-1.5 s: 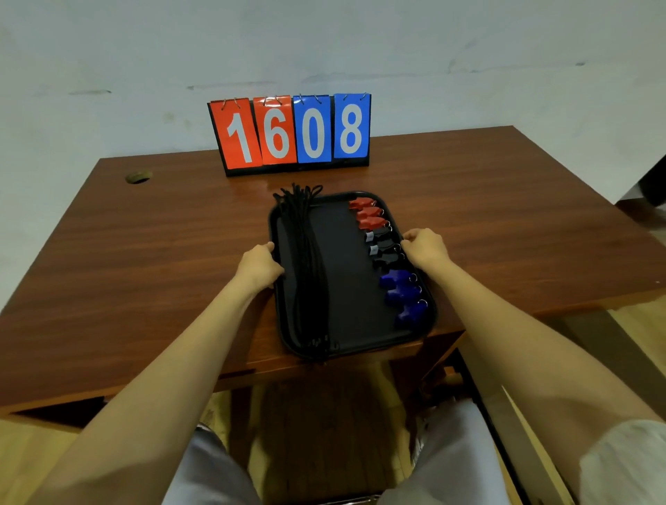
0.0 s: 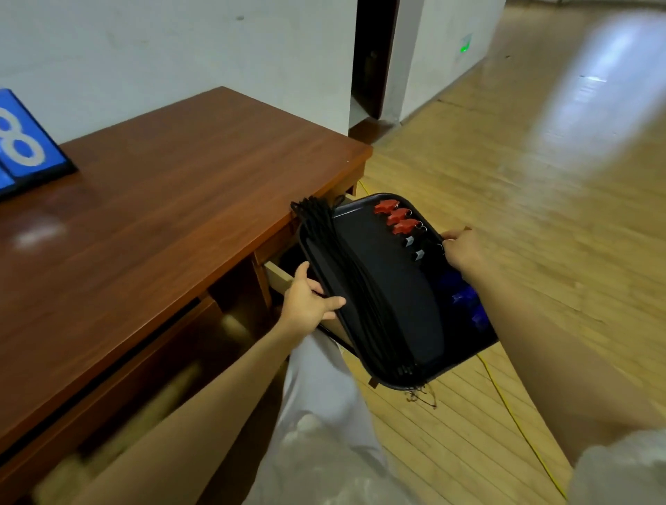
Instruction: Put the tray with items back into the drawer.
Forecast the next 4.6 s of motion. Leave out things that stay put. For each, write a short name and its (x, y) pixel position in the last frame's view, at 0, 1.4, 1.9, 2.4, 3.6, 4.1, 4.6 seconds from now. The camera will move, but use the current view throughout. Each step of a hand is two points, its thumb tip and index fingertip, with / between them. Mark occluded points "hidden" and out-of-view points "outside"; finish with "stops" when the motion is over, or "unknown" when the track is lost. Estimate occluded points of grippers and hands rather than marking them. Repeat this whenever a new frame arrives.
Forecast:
black tray with whistles and lanyards: (395, 289) (384, 283) (371, 271) (352, 266) (344, 275) stops
left hand: (341, 302)/(310, 261) (360, 301)/(319, 274) (350, 290)/(311, 268) (335, 280)/(298, 262) (329, 294)/(309, 277) (336, 299)/(314, 287) (342, 295)/(323, 285)
right hand: (453, 244)/(437, 241) (427, 238)/(413, 234) (410, 229)/(399, 228) (391, 222)/(380, 225) (375, 243)/(374, 240) (372, 246)/(369, 241) (379, 247)/(374, 236)

